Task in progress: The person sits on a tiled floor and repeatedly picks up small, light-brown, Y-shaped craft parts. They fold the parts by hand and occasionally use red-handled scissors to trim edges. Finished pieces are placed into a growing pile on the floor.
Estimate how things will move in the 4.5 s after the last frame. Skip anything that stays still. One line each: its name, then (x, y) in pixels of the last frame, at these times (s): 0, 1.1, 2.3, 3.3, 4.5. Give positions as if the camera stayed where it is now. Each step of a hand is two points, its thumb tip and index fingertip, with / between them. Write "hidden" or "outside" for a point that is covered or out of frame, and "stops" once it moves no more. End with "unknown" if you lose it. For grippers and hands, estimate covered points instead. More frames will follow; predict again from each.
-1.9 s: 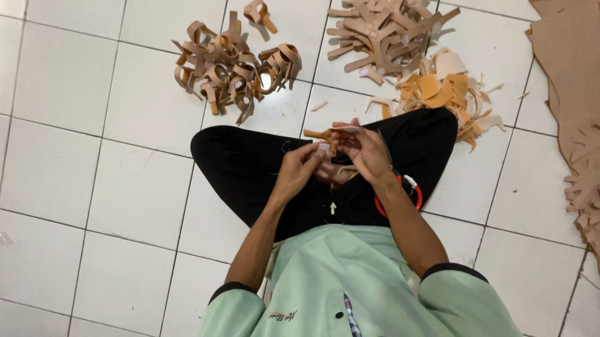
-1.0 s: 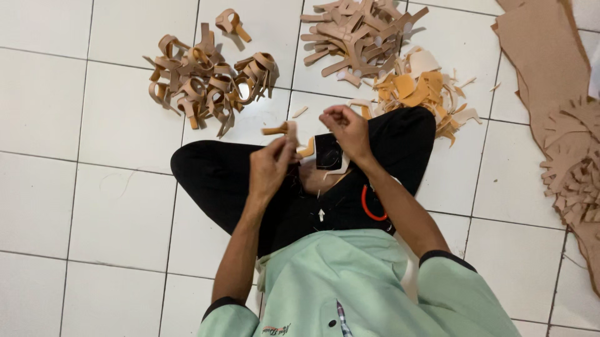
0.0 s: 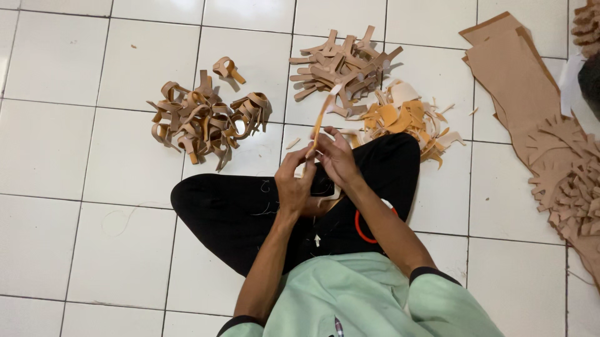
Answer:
tan Y-shaped strap piece: (319, 124) (301, 175) (212, 121) hidden hidden
tan Y-shaped strap piece: hidden hidden (332, 103) (304, 160) (223, 108)
left hand: (314, 161)/(311, 147) (292, 178)/(300, 169) (312, 163)/(298, 139) (298, 174)/(304, 168) (226, 124)/(221, 118)
right hand: (322, 135)/(322, 130) (308, 169)/(305, 161) (332, 109)/(332, 96) (319, 147)/(303, 148) (312, 160)/(311, 151)

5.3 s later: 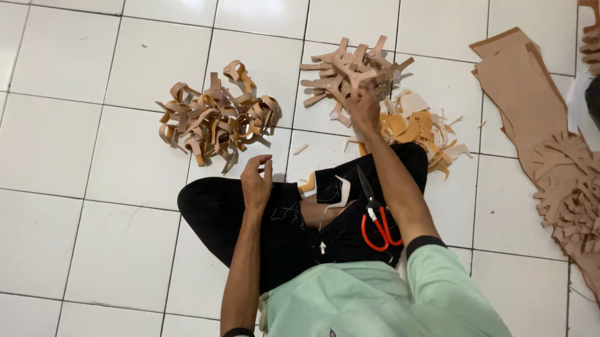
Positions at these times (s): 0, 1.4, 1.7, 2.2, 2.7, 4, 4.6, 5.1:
tan Y-shaped strap piece: (354, 80) (346, 158) (347, 152) (321, 151) hidden hidden hidden hidden
tan Y-shaped strap piece: hidden (343, 110) (343, 110) (343, 110) (343, 101) (325, 158) (335, 147) (314, 165)
left hand: (269, 160)/(269, 155) (340, 167)/(342, 158) (342, 166)/(350, 160) (324, 165)/(325, 158) (258, 142)/(247, 132) (334, 184)/(337, 174) (324, 153)/(333, 141) (319, 176)/(315, 164)
right hand: (344, 99)/(349, 93) (399, 161)/(363, 154) (356, 154)/(357, 138) (342, 147)/(340, 139) (337, 115)/(344, 102) (342, 130)/(336, 127) (350, 151)/(353, 136) (329, 168)/(331, 160)

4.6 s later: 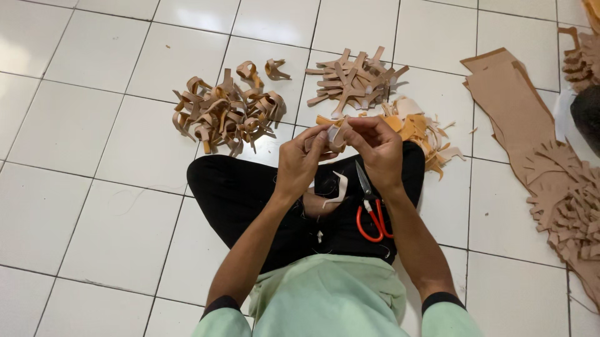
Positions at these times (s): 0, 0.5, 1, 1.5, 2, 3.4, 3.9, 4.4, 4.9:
tan Y-shaped strap piece: (335, 132) (315, 155) hidden hidden hidden hidden hidden hidden hidden
tan Y-shaped strap piece: (348, 90) (348, 90) (348, 90) (346, 98) (318, 126) (314, 151) hidden hidden hidden
tan Y-shaped strap piece: hidden hidden hidden hidden hidden hidden (342, 111) (349, 79) (331, 127)
left hand: (325, 133)/(333, 125) (319, 163)/(317, 154) (284, 146)/(279, 138) (294, 154)/(291, 147) (309, 154)/(312, 141) (306, 150)/(314, 148) (265, 127)/(244, 108) (300, 153)/(298, 129) (334, 168)/(333, 160)
right hand: (348, 133)/(351, 121) (329, 158)/(332, 152) (335, 145)/(337, 139) (331, 118)/(339, 110) (325, 139)/(318, 140) (318, 151)/(315, 141) (336, 134)/(329, 124) (370, 64)/(365, 68) (345, 106)/(342, 106)

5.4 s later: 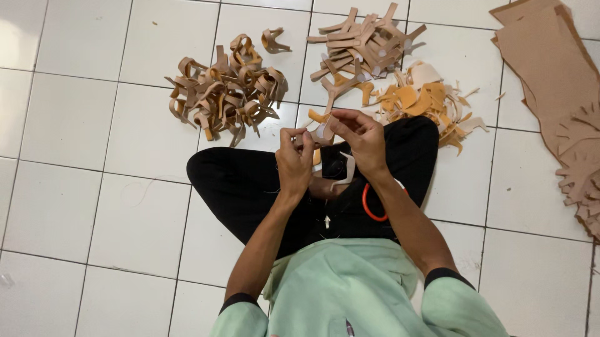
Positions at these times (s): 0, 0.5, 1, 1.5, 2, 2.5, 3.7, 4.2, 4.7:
tan Y-shaped strap piece: (321, 127) (306, 142) (242, 94) (244, 101) hidden hidden hidden hidden hidden
tan Y-shaped strap piece: (333, 92) (333, 92) (336, 101) (342, 107) (323, 141) (326, 145) hidden hidden hidden
tan Y-shaped strap piece: (354, 84) (354, 84) (354, 84) (354, 84) (354, 84) (354, 84) (332, 118) (336, 147) (326, 142)
left hand: (309, 134)/(305, 132) (312, 145)/(300, 141) (263, 125)/(248, 113) (338, 147)/(336, 125) (318, 154)/(320, 143) (317, 146)/(322, 141) (321, 134)/(317, 118) (335, 164)/(333, 158) (320, 142)/(327, 137)
right hand: (333, 126)/(332, 113) (325, 134)/(327, 127) (339, 94)/(331, 79) (341, 113)/(340, 99) (342, 118)/(335, 115) (329, 140)/(329, 131) (349, 110)/(339, 103) (337, 113)/(332, 107) (349, 125)/(334, 120)

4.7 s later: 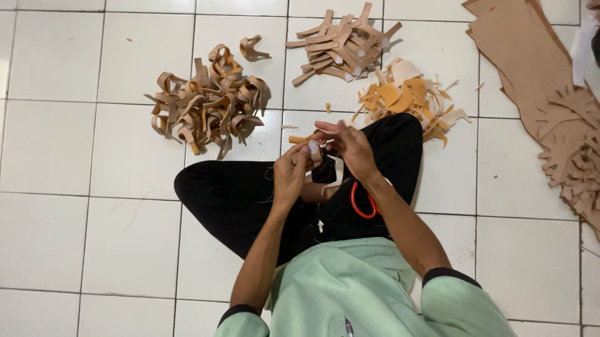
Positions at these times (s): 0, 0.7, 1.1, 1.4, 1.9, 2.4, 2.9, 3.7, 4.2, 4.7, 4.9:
tan Y-shaped strap piece: (312, 147) (259, 127) (205, 98) hidden hidden hidden hidden hidden hidden hidden hidden
tan Y-shaped strap piece: hidden hidden hidden (346, 54) (352, 63) (337, 121) (314, 160) (297, 157) hidden hidden hidden
tan Y-shaped strap piece: hidden hidden hidden hidden hidden hidden hidden hidden (345, 53) (326, 95) (313, 118)
left hand: (306, 147)/(312, 141) (275, 142)/(271, 133) (225, 110)/(210, 100) (252, 139)/(248, 136) (258, 139)/(256, 135) (335, 171)/(331, 150) (315, 182)/(313, 171) (297, 160)/(297, 155) (249, 141)/(246, 134) (293, 151)/(281, 129) (315, 156)/(317, 139)
right hand: (333, 129)/(318, 124) (452, 115)/(468, 109) (367, 104)/(378, 92) (332, 81)/(342, 59) (366, 68)/(374, 64) (341, 146)/(335, 130) (329, 140)/(322, 136) (313, 160)/(320, 148) (334, 81)/(346, 55) (324, 107)/(317, 107) (314, 134)/(307, 126)

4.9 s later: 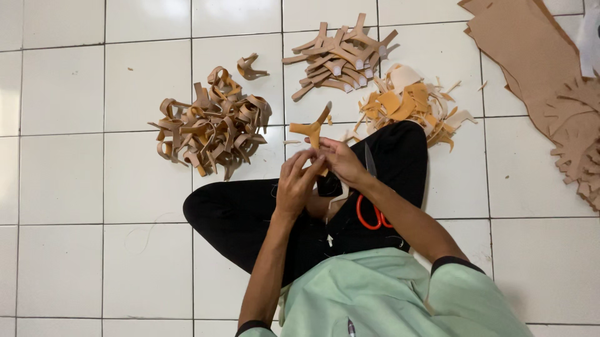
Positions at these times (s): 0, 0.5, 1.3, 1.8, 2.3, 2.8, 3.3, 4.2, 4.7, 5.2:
tan Y-shaped strap piece: (314, 133) (314, 163) (298, 167) (220, 122) hidden hidden hidden hidden hidden hidden
tan Y-shaped strap piece: hidden hidden hidden hidden hidden (335, 91) (336, 82) (302, 170) (310, 175) (317, 148)
left hand: (318, 171)/(319, 155) (312, 177)/(311, 166) (299, 170)/(297, 163) (248, 140)/(228, 117) (233, 148)/(230, 116) (280, 145)/(274, 131) (280, 146)/(277, 138) (300, 147)/(299, 133) (307, 163)/(308, 156) (310, 173)/(325, 164)
right hand: (316, 148)/(309, 139) (339, 136)/(324, 142) (313, 166)/(315, 155) (326, 138)/(328, 131) (344, 77)/(350, 46) (337, 103)/(343, 87) (335, 98)/(343, 74) (319, 145)/(312, 144) (306, 162)/(295, 149) (333, 121)/(318, 125)

